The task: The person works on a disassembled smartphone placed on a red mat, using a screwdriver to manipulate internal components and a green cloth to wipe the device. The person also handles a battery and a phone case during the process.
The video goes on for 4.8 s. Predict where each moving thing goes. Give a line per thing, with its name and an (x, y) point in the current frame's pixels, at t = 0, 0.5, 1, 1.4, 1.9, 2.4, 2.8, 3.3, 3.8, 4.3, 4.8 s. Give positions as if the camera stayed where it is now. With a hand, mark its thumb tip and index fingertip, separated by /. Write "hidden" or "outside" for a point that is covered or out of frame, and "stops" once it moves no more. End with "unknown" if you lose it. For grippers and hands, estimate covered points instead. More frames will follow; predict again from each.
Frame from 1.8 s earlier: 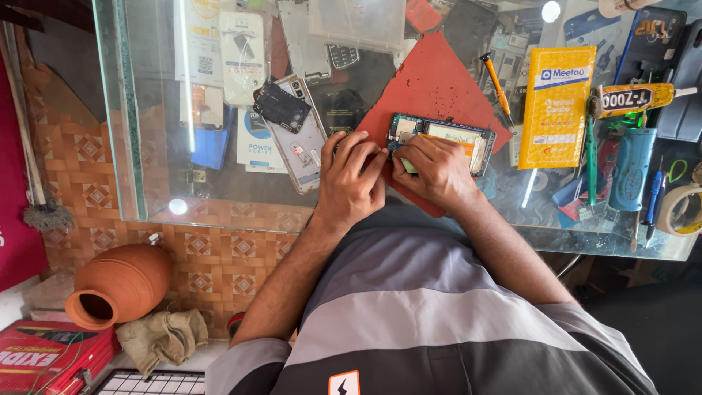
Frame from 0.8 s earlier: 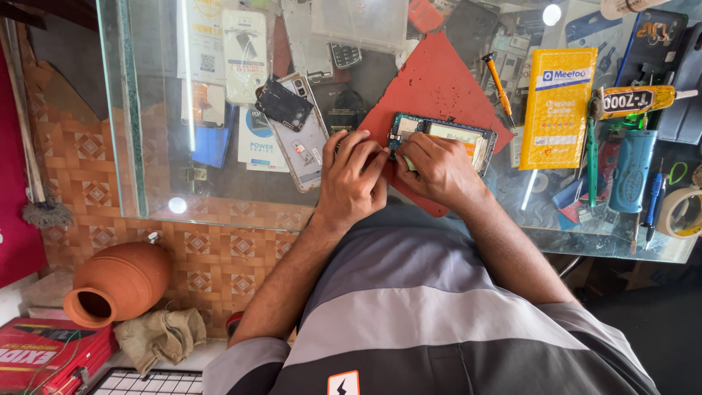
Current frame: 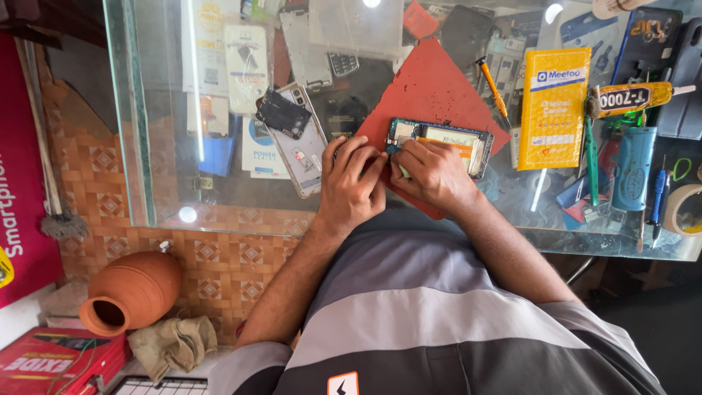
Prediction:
green cloth: (404, 171) (407, 172) (603, 118) (611, 133) stops
black plastic motherboard cover: (283, 114) (283, 114) (283, 114) (285, 109) (370, 151) (406, 146) stops
left hand: (376, 175)/(382, 156) (372, 174)/(380, 157) (305, 134)/(251, 86) (298, 132)/(260, 81) (364, 170)/(367, 123) (390, 169)/(417, 119) (397, 171)/(421, 121) (396, 173)/(419, 118) (398, 172)/(423, 122) (407, 172)/(417, 123) (401, 176)/(404, 100)
right hand: (393, 164)/(402, 164) (407, 165)/(412, 161) (578, 126)/(590, 107) (521, 128)/(538, 110) (472, 160)/(491, 125) (461, 168)/(477, 130) (460, 168)/(475, 130) (458, 168)/(475, 130) (458, 166)/(473, 129) (453, 163)/(463, 130) (412, 173)/(422, 127)

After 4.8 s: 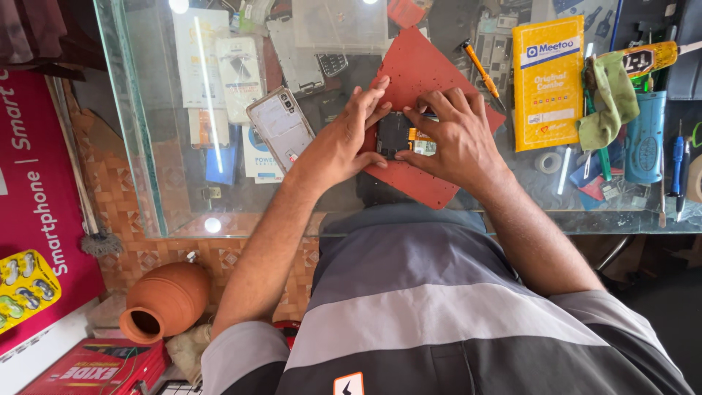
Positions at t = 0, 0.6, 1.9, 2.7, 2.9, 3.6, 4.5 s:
orange screwdriver: (482, 71) (482, 71) (482, 71) (482, 71) (482, 71) (489, 51) (517, 97)
left hand: (390, 165)/(381, 87) (392, 161)/(387, 93) (399, 158)/(401, 110) (400, 155)/(404, 104) (416, 165)/(401, 108) (269, 146)/(267, 139) (284, 151)/(281, 152)
right hand: (401, 161)/(406, 114) (404, 156)/(413, 106) (459, 325)/(443, 285) (470, 325)/(445, 283) (504, 297)/(467, 256) (495, 67)/(496, 60) (513, 108)/(521, 110)

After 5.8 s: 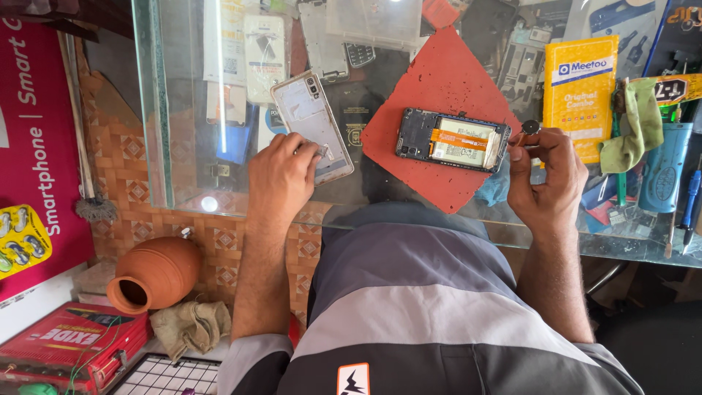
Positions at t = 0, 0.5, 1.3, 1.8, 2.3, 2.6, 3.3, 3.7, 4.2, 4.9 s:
orange screwdriver: (524, 136) (517, 138) (499, 145) (497, 147) (528, 160) (498, 191) (486, 200) (481, 199) (472, 194) (446, 161)
left hand: (317, 156)/(315, 151) (323, 155)/(318, 156) (310, 142)/(304, 142) (323, 143)/(319, 140) (332, 139)/(325, 136) (408, 180)/(391, 164) (433, 192)/(411, 169) (432, 188)/(409, 165) (431, 186)/(410, 163) (405, 166)/(419, 145)
right hand: (517, 144)/(530, 145) (510, 146)/(524, 146) (497, 153)/(509, 147) (496, 156)/(506, 149) (500, 169)/(567, 152) (474, 193)/(532, 194) (468, 200)/(522, 213) (463, 197)/(514, 213) (455, 194)/(504, 207) (443, 165)/(463, 166)

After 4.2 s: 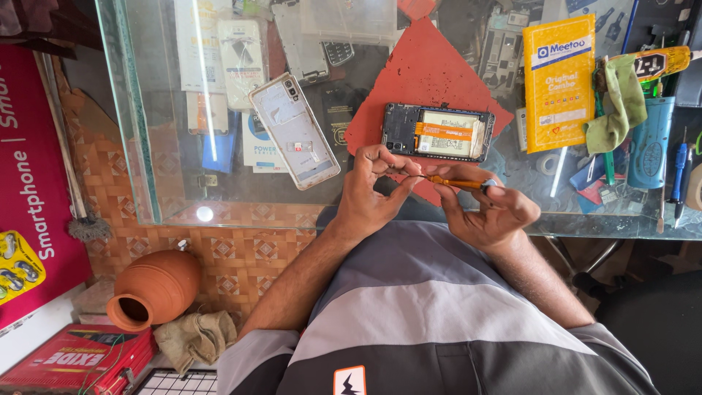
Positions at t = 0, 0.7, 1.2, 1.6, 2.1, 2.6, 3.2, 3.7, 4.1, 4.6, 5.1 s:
orange screwdriver: (456, 183) (428, 151) (415, 150) (419, 151) (426, 150) (425, 151) (426, 154) (426, 148) (462, 142) (478, 165) (495, 209)
left hand: (417, 178)/(392, 157) (389, 159)/(400, 137) (397, 158)/(399, 131) (406, 157)/(404, 126) (405, 149)/(402, 126) (405, 147)/(402, 124) (394, 143)/(403, 125) (289, 133)/(289, 126) (307, 164)/(304, 161) (372, 164)/(363, 158) (440, 192)/(421, 165)
right hand: (440, 185)/(487, 193) (426, 155)/(445, 155) (425, 156)/(432, 151) (406, 154)/(432, 149) (411, 149)/(439, 147) (411, 149)/(436, 149) (408, 151)/(438, 152) (413, 151)/(441, 148) (442, 147)/(485, 144) (454, 165)/(512, 172) (473, 200)/(532, 218)

